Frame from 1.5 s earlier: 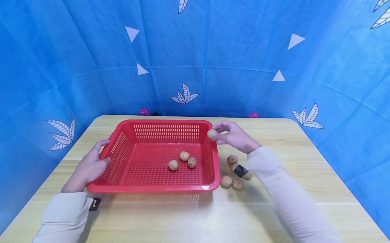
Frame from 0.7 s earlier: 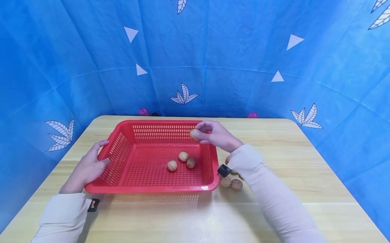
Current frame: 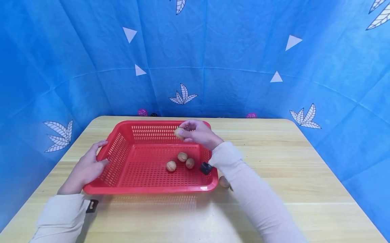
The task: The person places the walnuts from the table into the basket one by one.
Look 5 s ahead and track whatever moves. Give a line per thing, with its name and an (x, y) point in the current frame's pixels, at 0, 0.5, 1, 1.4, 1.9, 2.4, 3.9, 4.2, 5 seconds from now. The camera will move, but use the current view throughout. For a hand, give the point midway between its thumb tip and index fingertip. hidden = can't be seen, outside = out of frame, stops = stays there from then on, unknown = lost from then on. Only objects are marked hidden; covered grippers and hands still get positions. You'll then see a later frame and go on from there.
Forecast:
light brown walnut: (179, 133) (178, 131) (180, 136) (183, 142) (186, 148) (189, 150) stops
right hand: (175, 131) (173, 129) (174, 134) (178, 143) (181, 150) (181, 149) (180, 148) (175, 141) (199, 129)

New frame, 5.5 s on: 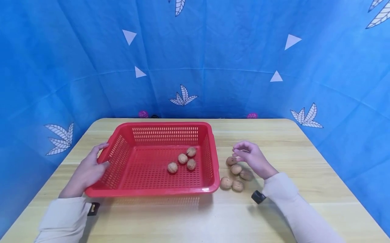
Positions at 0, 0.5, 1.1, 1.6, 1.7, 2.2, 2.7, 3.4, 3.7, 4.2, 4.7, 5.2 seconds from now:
light brown walnut: (247, 175) (247, 175) (246, 173) (242, 165) (241, 163) (232, 158) (225, 149) (215, 141) (209, 138) (201, 135) (194, 130) (182, 132)
right hand: (232, 150) (239, 172) (242, 175) (238, 166) (236, 165) (228, 159) (221, 150) (210, 142) (204, 138) (196, 134) (189, 130) (177, 131)

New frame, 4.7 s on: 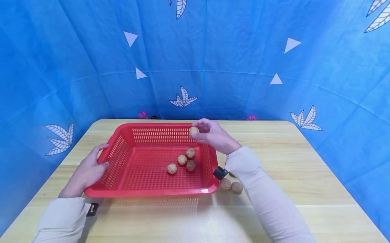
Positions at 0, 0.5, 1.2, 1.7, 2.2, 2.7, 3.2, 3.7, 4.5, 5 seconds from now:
light brown walnut: (194, 132) (182, 133) (171, 133) (172, 142) (175, 148) (175, 153) (175, 155) (181, 152) stops
right hand: (189, 131) (177, 132) (165, 133) (165, 144) (167, 150) (168, 158) (168, 158) (166, 144) (197, 127) (220, 137)

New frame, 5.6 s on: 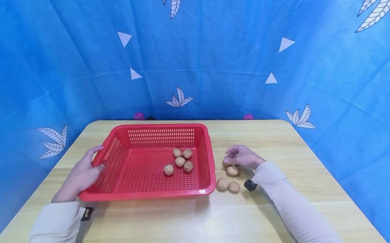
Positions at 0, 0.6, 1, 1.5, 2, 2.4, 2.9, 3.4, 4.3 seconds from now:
light brown walnut: (228, 162) (228, 157) (227, 151) (219, 144) (214, 131) (209, 128) (198, 128) (187, 130) (168, 134)
right hand: (224, 157) (223, 155) (222, 150) (214, 142) (210, 128) (205, 124) (194, 124) (183, 126) (163, 129)

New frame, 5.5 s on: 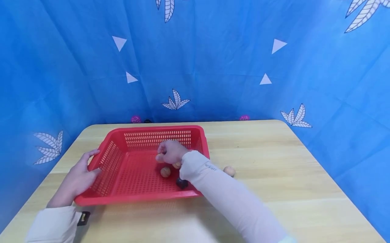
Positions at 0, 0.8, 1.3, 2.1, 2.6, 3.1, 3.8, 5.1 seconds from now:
light brown walnut: (160, 158) (165, 167) stops
light brown walnut: (229, 171) (229, 171) (229, 171) (229, 171) (229, 171) (228, 171) (225, 165) (216, 138)
right hand: (154, 158) (156, 169) (152, 148) (199, 131) (216, 155) (219, 170) (219, 162) (213, 134)

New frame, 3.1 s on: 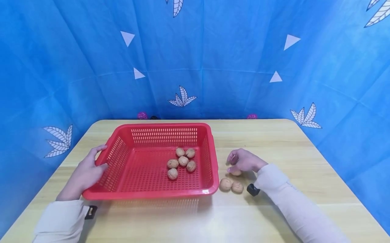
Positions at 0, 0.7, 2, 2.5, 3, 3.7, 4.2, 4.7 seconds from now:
light brown walnut: (235, 170) (232, 164) (224, 137) (215, 131) (199, 131) (179, 135) (167, 132) (160, 141)
right hand: (225, 168) (225, 161) (220, 132) (210, 128) (194, 128) (173, 132) (162, 127) (154, 138)

